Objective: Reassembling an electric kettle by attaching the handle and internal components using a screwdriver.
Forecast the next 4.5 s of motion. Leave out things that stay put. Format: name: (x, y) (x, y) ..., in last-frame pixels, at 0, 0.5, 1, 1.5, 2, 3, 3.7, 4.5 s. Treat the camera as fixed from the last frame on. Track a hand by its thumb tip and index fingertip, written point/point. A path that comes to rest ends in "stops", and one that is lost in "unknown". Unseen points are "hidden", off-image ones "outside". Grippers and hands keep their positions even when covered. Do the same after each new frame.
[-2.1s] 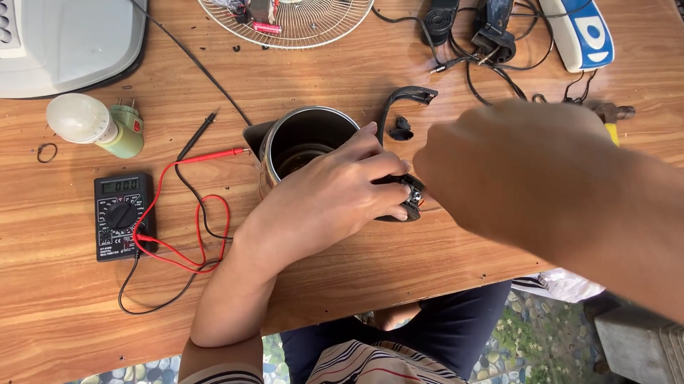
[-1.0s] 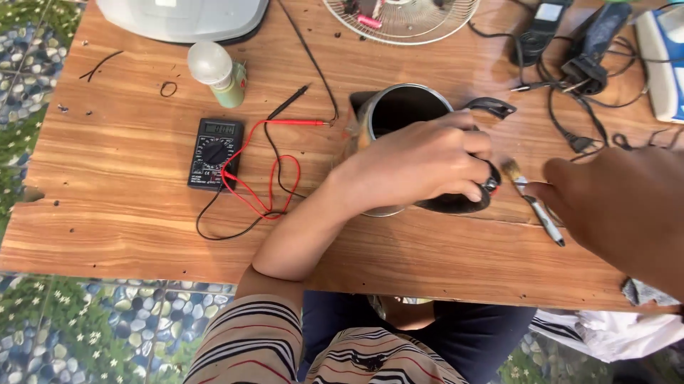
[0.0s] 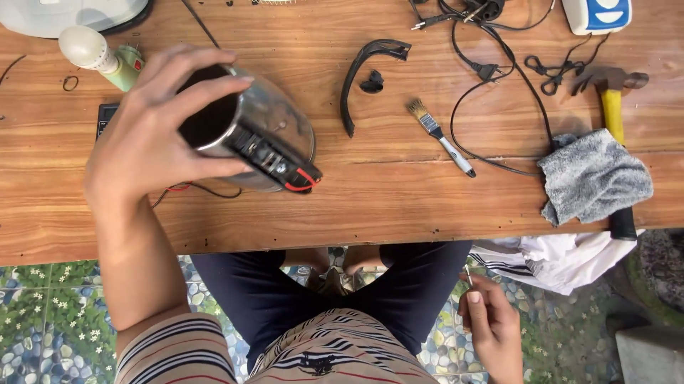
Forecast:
steel electric kettle: (251, 128) (184, 91) (235, 110) (287, 129) (271, 111) (257, 103) (253, 99) (245, 103)
clear tester screwdriver: (469, 281) (424, 261) (481, 252) (419, 214) (461, 193) (376, 88) (330, 78) (285, 82)
small metal screw: hidden hidden hidden (337, 165) (337, 165) (300, 132) (282, 126) (263, 124)
left hand: (246, 166)/(246, 84) (139, 100)/(121, 18) unknown
right hand: (472, 295)/(462, 279) (425, 274)/(425, 260) (470, 267)/(472, 245) (414, 236)/(432, 222) (487, 211)/(483, 201) (435, 65)/(391, 93) (355, 25)/(348, 97) (295, 34)/(313, 77)

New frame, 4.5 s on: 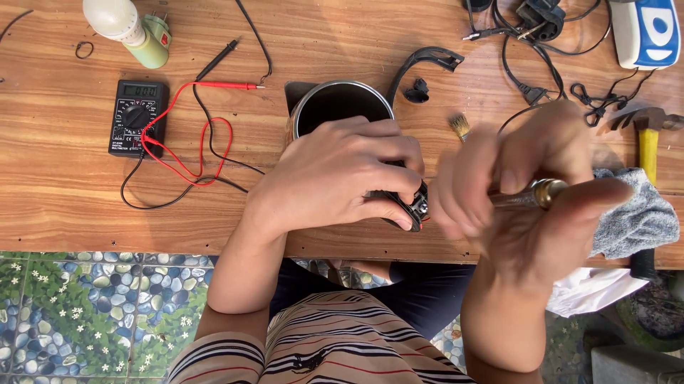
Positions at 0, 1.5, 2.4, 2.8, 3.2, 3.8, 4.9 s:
steel electric kettle: (347, 139) (353, 138) (351, 134) (351, 134) (352, 133) (359, 120) (343, 145)
clear tester screwdriver: (511, 198) (535, 193) (504, 248) (458, 231) (507, 237) (491, 243) (443, 118)
small metal screw: (423, 207) (421, 208) (428, 212) (429, 213) (473, 212) (463, 228) (435, 109)
left hand: (411, 224)/(400, 195) (415, 225)/(400, 196) (412, 221)/(400, 194) (413, 219)/(396, 198) (416, 218)/(398, 195) (417, 195)/(406, 185) (375, 220)/(394, 209)
right hand: (623, 200)/(523, 182) (602, 207)/(577, 163) (458, 223)/(482, 216) (430, 218)/(440, 207) (479, 208)/(488, 212) (464, 233)/(468, 227) (430, 122)/(435, 119)

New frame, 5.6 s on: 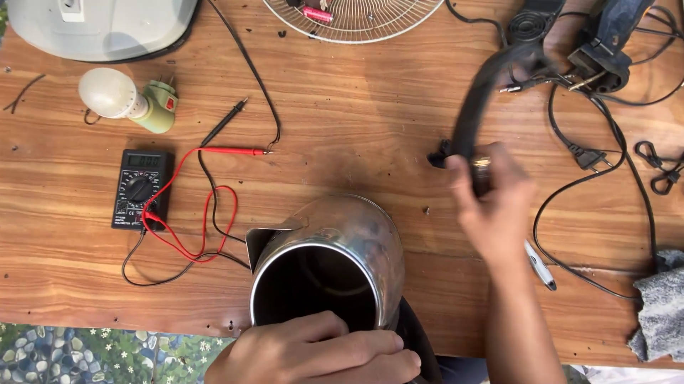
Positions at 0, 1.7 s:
steel electric kettle: (329, 277) (350, 233)
curved black handle cover: (479, 91) (289, 155)
left hand: (368, 369)/(407, 353) (441, 317)/(436, 325)

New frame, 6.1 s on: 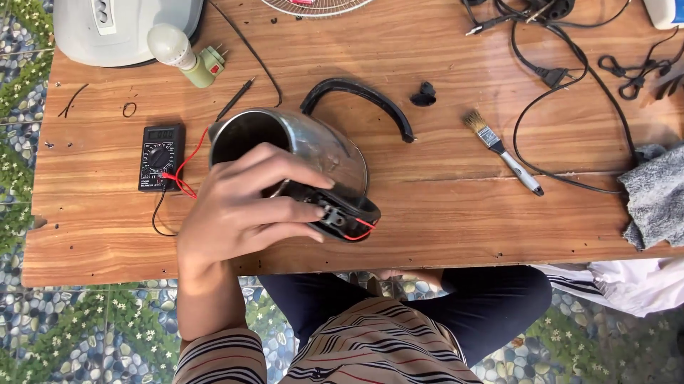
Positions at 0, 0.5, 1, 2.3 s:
steel electric kettle: (294, 171) (295, 176) (304, 171) (307, 160)
left hand: (320, 238)/(311, 222) (315, 248)/(305, 232) (354, 243)/(342, 225) (365, 227)/(358, 209)

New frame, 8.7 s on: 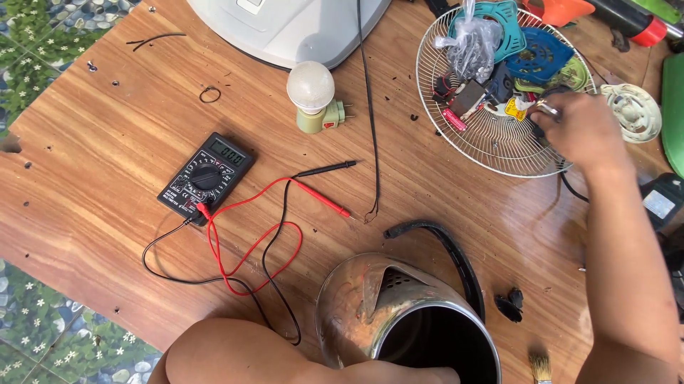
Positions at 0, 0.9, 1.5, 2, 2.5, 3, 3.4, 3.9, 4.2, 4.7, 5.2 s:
steel electric kettle: hidden (400, 322) (437, 353) (437, 339) (430, 332) (431, 331) (430, 331) (433, 336) (423, 325) (404, 318) (423, 312)
clear tester screwdriver: (547, 109) (499, 103) outside outside outside outside outside outside (555, 225) (602, 202) (663, 319)
right hand: (540, 118)/(544, 110) (499, 110)/(505, 99) outside outside outside outside outside outside (534, 197)/(541, 188) (607, 159)/(589, 158) (638, 285)/(628, 286)

